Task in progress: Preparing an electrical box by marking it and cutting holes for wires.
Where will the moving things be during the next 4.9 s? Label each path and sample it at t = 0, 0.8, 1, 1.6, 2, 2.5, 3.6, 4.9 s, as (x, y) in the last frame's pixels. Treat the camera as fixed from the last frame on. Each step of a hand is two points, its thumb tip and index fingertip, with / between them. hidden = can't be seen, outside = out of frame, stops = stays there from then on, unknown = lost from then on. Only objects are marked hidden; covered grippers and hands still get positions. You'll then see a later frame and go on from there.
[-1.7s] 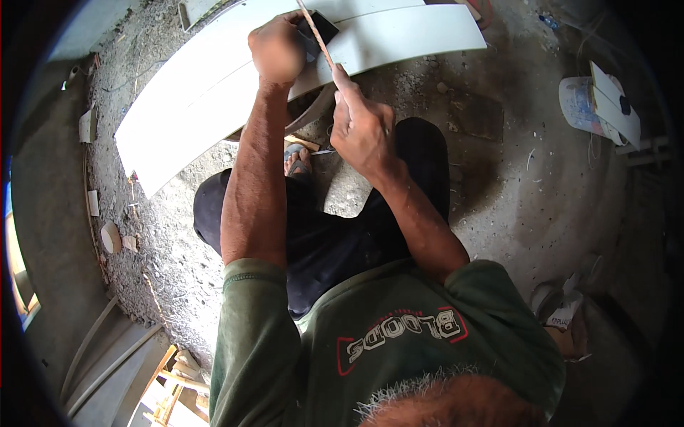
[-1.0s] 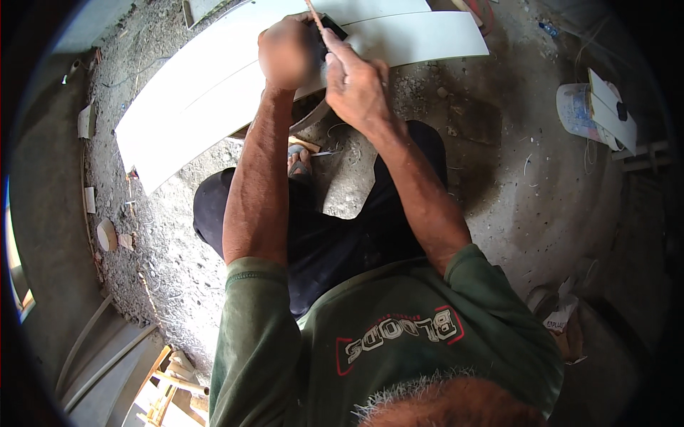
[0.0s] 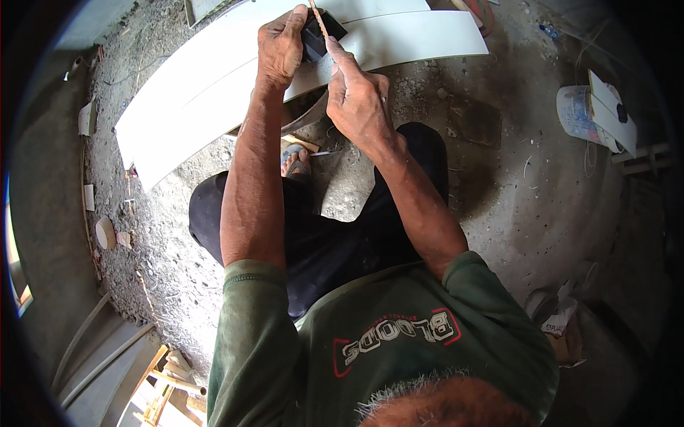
orange hacksaw blade: (322, 27) (322, 50) (319, 49) (325, 51) (324, 58) (320, 28) (328, 62) (330, 46)
left hand: (298, 15)/(309, 14) (295, 24)/(306, 18) (293, 28)/(297, 16) (287, 35)/(294, 28) (291, 33)/(298, 21) (300, 27)/(307, 15) (293, 29)/(300, 17) (294, 26)/(309, 20)
right hand: (337, 69)/(331, 38) (324, 74)/(333, 72) (321, 72)/(330, 74) (328, 80)/(338, 87) (330, 91)/(338, 99) (332, 61)/(339, 69) (340, 96)/(350, 109) (333, 65)/(345, 79)

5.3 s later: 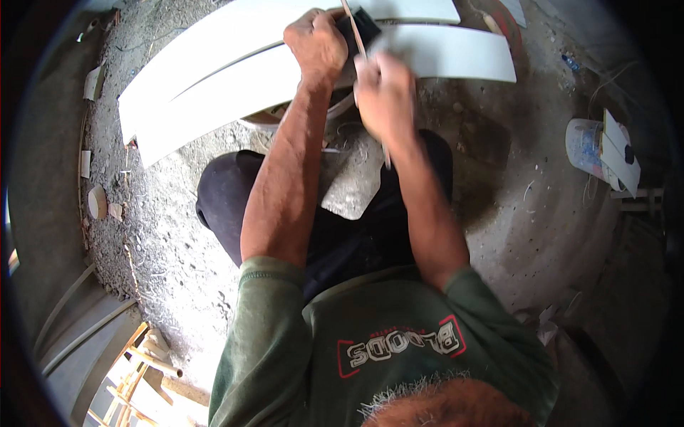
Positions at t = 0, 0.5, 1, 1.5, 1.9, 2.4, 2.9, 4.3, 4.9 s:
black electrical box with V-shaped cut: (359, 31) (355, 29) (357, 31) (348, 25) (357, 7) (344, 26) (339, 35) (334, 35) (345, 28)
orange hacksaw blade: (358, 41) (350, 34) (357, 55) (355, 80) (469, 112) (388, 66) (339, 50) (374, 61) (352, 39)
left hand: (328, 16)/(335, 9) (326, 16)/(337, 10) (312, 13)/(334, 19) (317, 11)/(331, 11) outside outside outside/(331, 17) outside/(316, 22) (310, 5)/(313, 18)
right hand: (357, 62)/(366, 77) (355, 60)/(365, 75) (357, 92)/(367, 106) (368, 145)/(373, 156) (448, 176)/(440, 181) (404, 134)/(403, 148) (354, 92)/(362, 109) (378, 121)/(387, 82) (353, 124)/(374, 66)

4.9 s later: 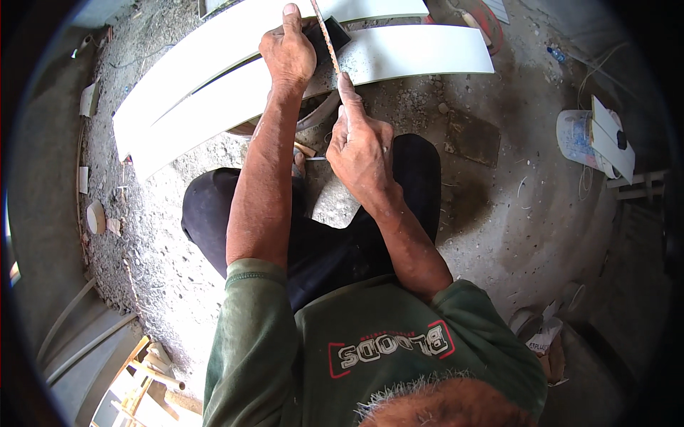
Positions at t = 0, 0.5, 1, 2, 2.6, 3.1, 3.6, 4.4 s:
black electrical box with V-shaped cut: (328, 36) (332, 36) (339, 28) (323, 26) (231, 9) (272, 4) (347, 69) (96, 295)
orange hacksaw blade: (329, 45) (328, 34) (328, 25) (408, 59) (340, 32) stops
left hand: (292, 15)/(298, 28) (302, 26)/(307, 16) (312, 22)/(314, 21) outside outside outside (333, 25)/(388, 58) unknown
right hand: (337, 129)/(352, 70) (342, 93)/(347, 50) (350, 90)/(342, 58) (404, 102)/(408, 77) (399, 192)/(428, 162) (392, 213)/(436, 179) (379, 311)/(428, 266) (313, 368)/(310, 359)

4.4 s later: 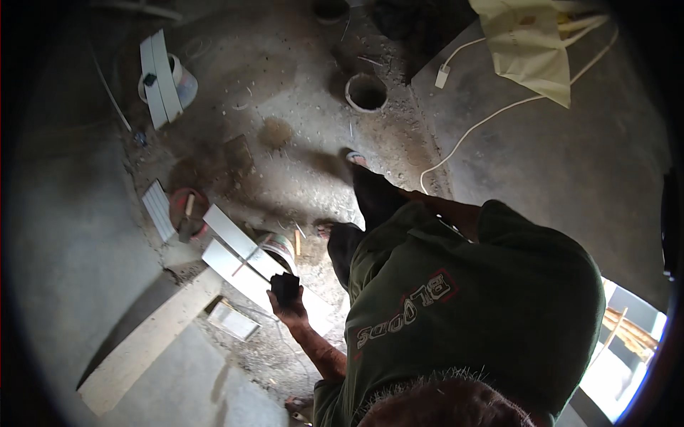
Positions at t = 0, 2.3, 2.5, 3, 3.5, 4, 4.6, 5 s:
black electrical box with V-shaped cut: (284, 288) (439, 377) (452, 383) (456, 385) (445, 412) (436, 421) outside outside
left hand: (268, 289)/(276, 273) (450, 386)/(430, 383) (461, 393)/(443, 389) (470, 388)/(452, 389) (459, 412)/(444, 412) (450, 421)/(436, 419) outside outside
right hand: (400, 192)/(403, 191) (335, 291)/(328, 292) (333, 353)/(330, 351) (342, 410)/(337, 409) outside outside outside outside

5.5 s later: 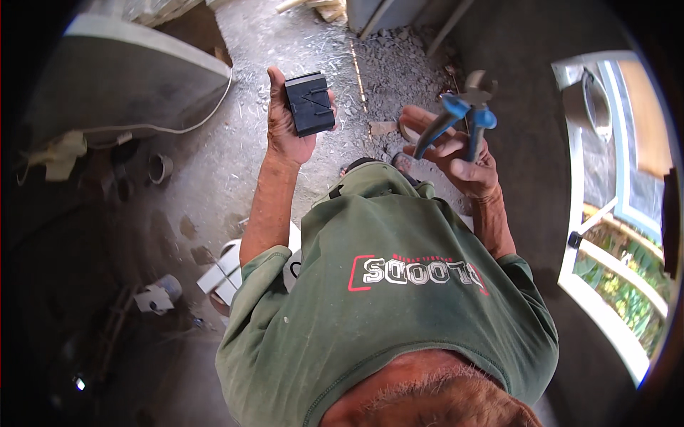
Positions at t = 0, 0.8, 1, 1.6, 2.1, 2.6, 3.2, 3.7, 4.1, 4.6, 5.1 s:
black electrical box with V-shaped cut: (310, 104) (326, 147) (334, 152) (338, 166) (315, 175) (318, 164) (320, 170) (311, 169) (293, 196) (330, 182) (341, 185)
blue-handled cutting pliers: (466, 110) (405, 143) (410, 143) (408, 155) (422, 147) (423, 135) (413, 172) (411, 154) (441, 127) (408, 152) (414, 161)
left hand: (261, 71)/(324, 78) (291, 123)/(311, 118) (289, 129)/(315, 119) (308, 142)/(316, 136) (263, 152)/(338, 139) (255, 161)/(318, 132) (251, 169)/(306, 138) (242, 167)/(303, 137) (236, 190)/(309, 155) (283, 186)/(294, 147) (295, 177)/(318, 149)
right hand: (464, 160)/(443, 133) (432, 165)/(407, 142) (437, 165)/(411, 143) (429, 175)/(424, 156) (438, 178)/(435, 165) (439, 158)/(430, 130) (436, 172)/(436, 150) (432, 160)/(437, 140) (450, 152)/(440, 150) (430, 157)/(413, 136) (431, 164)/(429, 147)

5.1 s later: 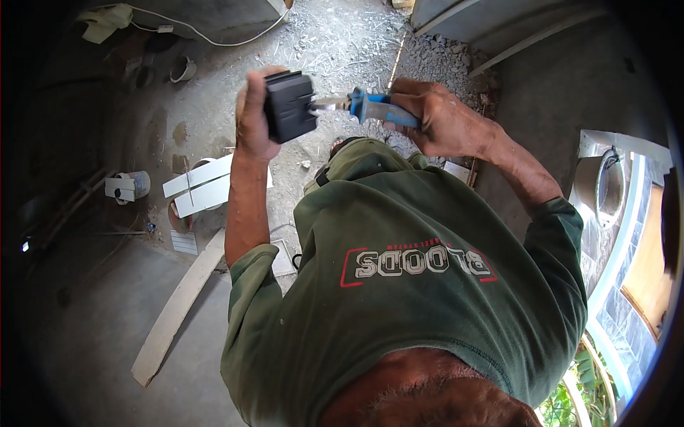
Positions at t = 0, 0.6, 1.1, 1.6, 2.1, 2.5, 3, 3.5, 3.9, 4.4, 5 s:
black electrical box with V-shaped cut: (290, 106) (288, 94) (300, 96) (255, 77) (287, 86) (299, 88) (310, 82) (269, 69) (283, 75) (302, 66) (313, 73)
blue-handled cutting pliers: (364, 105) (370, 93) (364, 104) (384, 95) (358, 93) (352, 96) (364, 92) (382, 80) (365, 78) (368, 61) (374, 73)
left hand: (248, 75)/(288, 70) (229, 69)/(297, 63) (252, 63)/(300, 62) (248, 55)/(251, 52) (234, 54)/(288, 51) (248, 57)/(300, 53) (271, 51)/(310, 49) (227, 53)/(278, 42) (223, 56)/(289, 43) (256, 36)/(304, 41) (291, 40)/(296, 42)
right hand: (390, 125)/(396, 110) (394, 124)/(391, 113) (382, 127)/(382, 120) (396, 126)/(411, 129) (381, 122)/(379, 109) (375, 122)/(368, 107) (383, 120)/(388, 113) (399, 111)/(404, 108) (387, 109)/(386, 98) (389, 89)/(388, 62) (392, 96)/(400, 81)

